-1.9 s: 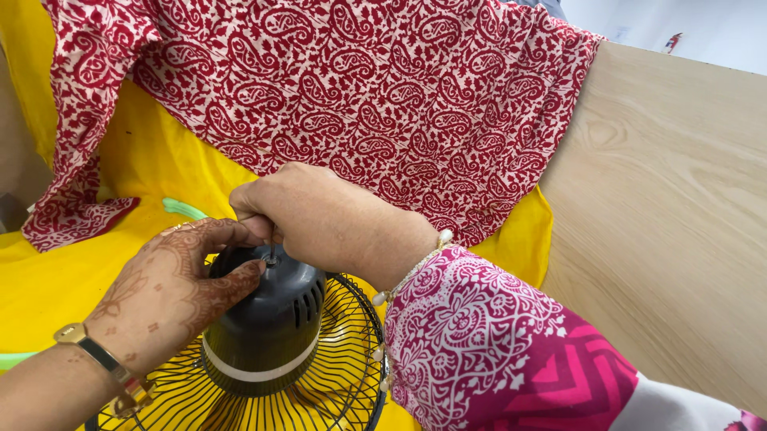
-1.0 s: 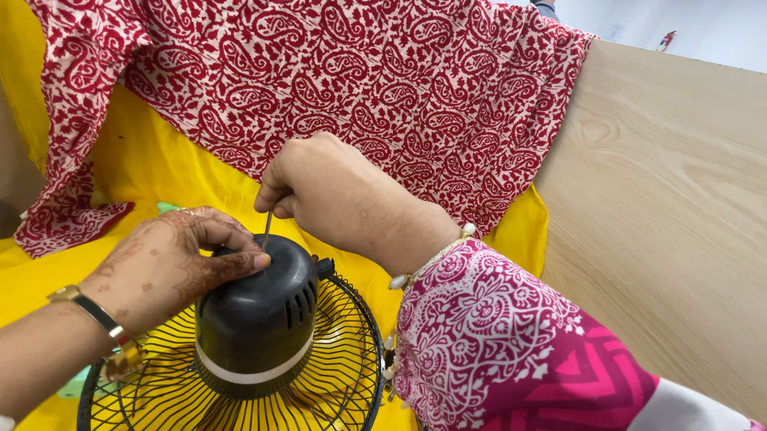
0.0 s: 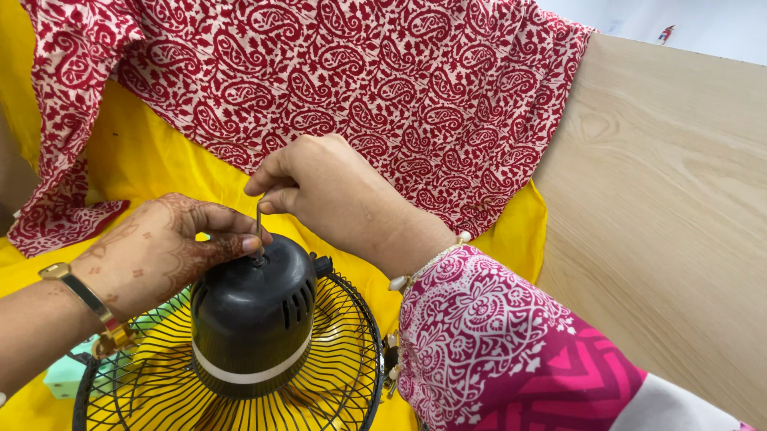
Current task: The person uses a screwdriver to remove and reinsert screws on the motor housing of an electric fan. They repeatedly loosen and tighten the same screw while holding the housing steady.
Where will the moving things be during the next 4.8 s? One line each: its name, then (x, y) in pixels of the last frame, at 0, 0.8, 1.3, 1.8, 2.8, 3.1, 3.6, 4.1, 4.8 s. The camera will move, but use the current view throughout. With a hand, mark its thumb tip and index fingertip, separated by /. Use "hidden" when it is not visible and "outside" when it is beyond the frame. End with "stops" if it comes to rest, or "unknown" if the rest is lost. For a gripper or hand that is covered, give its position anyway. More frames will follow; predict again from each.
metal Allen key: (259, 218) (263, 235) (254, 231) (332, 211) (417, 329) stops
black and red screwdriver: hidden hidden hidden hidden (438, 425) (438, 425) (435, 427) (434, 425) (431, 396)
black fan motor housing cover: (252, 310) (248, 313) (252, 311) (245, 309) (239, 293) (212, 284) (210, 280) (237, 285) (244, 288)
small metal screw: (258, 260) (256, 259) (258, 260) hidden hidden hidden (203, 226) (236, 232) (241, 236)
left hand: (259, 249)/(255, 250) (259, 254)/(249, 246) (260, 255)/(254, 249) (244, 266)/(231, 260) (235, 251)/(210, 236) (206, 236)/(187, 226) (198, 222)/(189, 210) (231, 233)/(237, 220) (241, 227)/(247, 213)
right hand: (260, 207)/(255, 187) (281, 208)/(270, 210) (252, 220)/(236, 202) (352, 197)/(350, 190) (430, 348)/(425, 346) (438, 345)/(433, 343) (420, 391)/(437, 374) (419, 392)/(434, 363) (406, 321)/(417, 299)

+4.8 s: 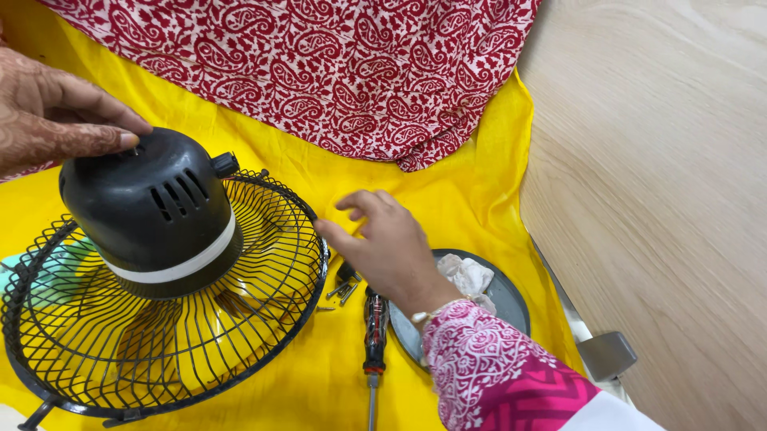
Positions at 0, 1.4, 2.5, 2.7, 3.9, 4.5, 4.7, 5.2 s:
black fan motor housing cover: (151, 208) (145, 205) (138, 205) (136, 203) (141, 206) (141, 212) (136, 209) (149, 215)
small metal screw: (135, 151) (171, 164) hidden hidden hidden hidden hidden hidden
left hand: (128, 138)/(141, 124) (151, 161)/(159, 148) (143, 170)/(150, 156) (141, 172)/(148, 158) (160, 163)/(160, 138) (160, 163)/(161, 152) (149, 167)/(149, 155) (133, 179)/(140, 151)
right hand: (317, 233)/(342, 212) (82, 207)/(194, 136) (67, 209)/(189, 142) (67, 211)/(189, 140) (85, 236)/(193, 136) (78, 239)/(189, 138) (74, 241)/(184, 137) (182, 216)/(237, 154)

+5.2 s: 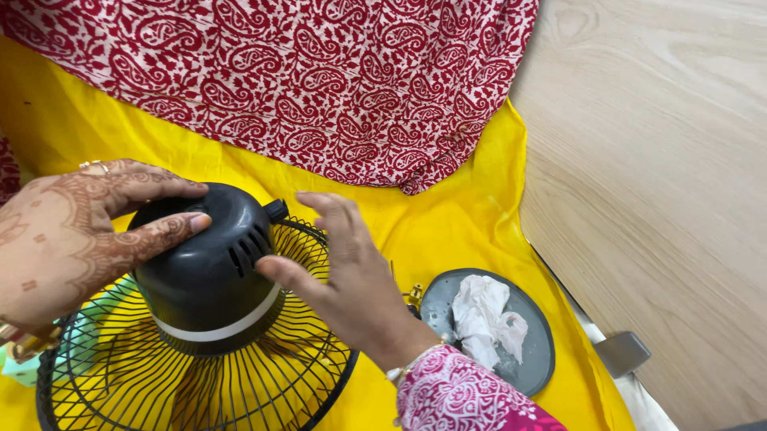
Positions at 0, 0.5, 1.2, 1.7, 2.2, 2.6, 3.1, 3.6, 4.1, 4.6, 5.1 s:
black and red screwdriver: (413, 353) (415, 383) (429, 309) (418, 165) (316, 53) outside outside outside outside outside outside
black fan motor housing cover: (206, 266) (201, 261) (216, 259) (210, 267) (198, 274) (192, 282) (183, 279) (187, 279) (178, 281) stops
left hand: (193, 231)/(190, 201) (191, 235)/(188, 195) (212, 237)/(192, 186) (213, 238)/(181, 189) (204, 243)/(180, 190) (207, 253)/(183, 194) (207, 250)/(181, 190) (216, 249)/(185, 189) (210, 247)/(182, 190) (194, 193)/(186, 175) (187, 162)/(200, 153)
right hand: (267, 267)/(305, 200) (383, 344)/(394, 309) (422, 276)/(433, 249) (468, 138)/(440, 155) (304, 28)/outside outside outside outside outside outside outside

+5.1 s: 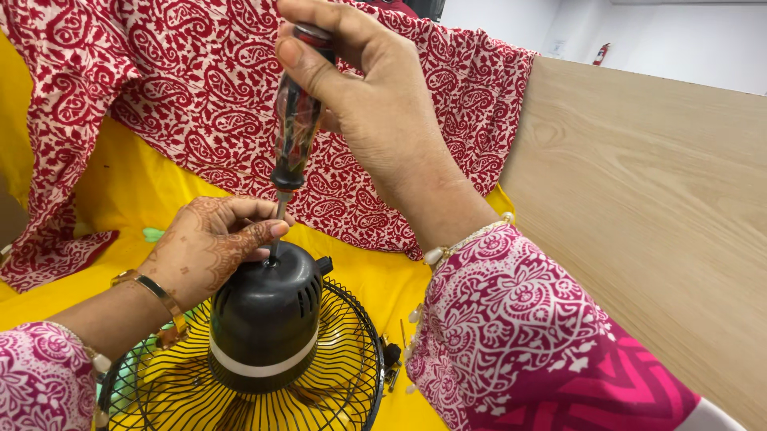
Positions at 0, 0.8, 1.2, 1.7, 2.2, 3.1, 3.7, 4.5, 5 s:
black and red screwdriver: (296, 129) (289, 132) (278, 131) (302, 130) (290, 134) stops
left hand: (280, 226)/(285, 221) (283, 239)/(288, 235) (286, 246)/(288, 243) (289, 253)/(288, 244) (285, 254)/(286, 245) (287, 255)/(287, 246) (289, 255)/(290, 247) stops
right hand: (286, 54)/(285, 18) (278, 43)/(272, 25) (257, 28)/(248, 13) (293, 51)/(288, 18) (291, 57)/(268, 6) (259, 73)/(293, 30) (263, 61)/(288, 17) (264, 77)/(305, 46) (264, 72)/(280, 18)

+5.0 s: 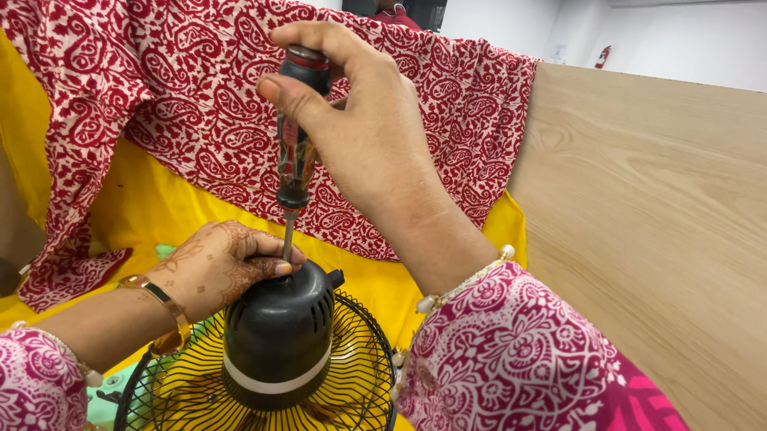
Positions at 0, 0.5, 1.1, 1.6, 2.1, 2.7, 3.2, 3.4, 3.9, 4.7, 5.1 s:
right hand: (263, 88)/(279, 36) (258, 76)/(249, 12) (300, 62)/(276, 24) (289, 78)/(279, 34) (276, 99)/(289, 36) (281, 108)/(303, 36) (268, 111)/(280, 24) (276, 126)/(317, 60) (262, 105)/(277, 30) (264, 102)/(285, 38) (272, 109)/(267, 32)

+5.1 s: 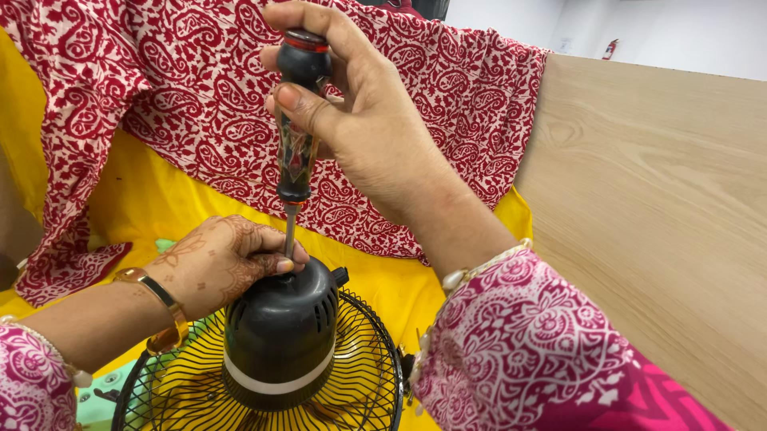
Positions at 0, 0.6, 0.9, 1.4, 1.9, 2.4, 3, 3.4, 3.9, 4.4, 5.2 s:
black and red screwdriver: (296, 142) (286, 138) (303, 151) (292, 146) (329, 153) (360, 46) (400, 204) (408, 294) (374, 375) (372, 341) (371, 325)
black fan motor housing cover: (280, 330) (277, 329) (281, 336) (282, 331) (282, 333) (282, 336) (282, 329) (284, 322) (284, 316) (278, 285) (247, 225)
left hand: (298, 267)/(301, 262) (293, 264)/(298, 258) (295, 271)/(301, 263) (289, 258)/(306, 247) (298, 295)/(305, 268) (297, 298)/(304, 265) (303, 318)/(298, 252) (302, 337)/(262, 235) (304, 343)/(256, 245) (295, 291)/(256, 208) (227, 168)/(232, 178)
right hand: (277, 100)/(272, 18) (270, 92)/(266, 17) (271, 100)/(290, 28) (268, 94)/(282, 29) (314, 80)/(353, 51) (360, 2)/outside (426, 130)/(435, 119) (429, 220)/(422, 228) (341, 300)/(336, 301) (340, 255)/(336, 272) (329, 257)/(325, 254)

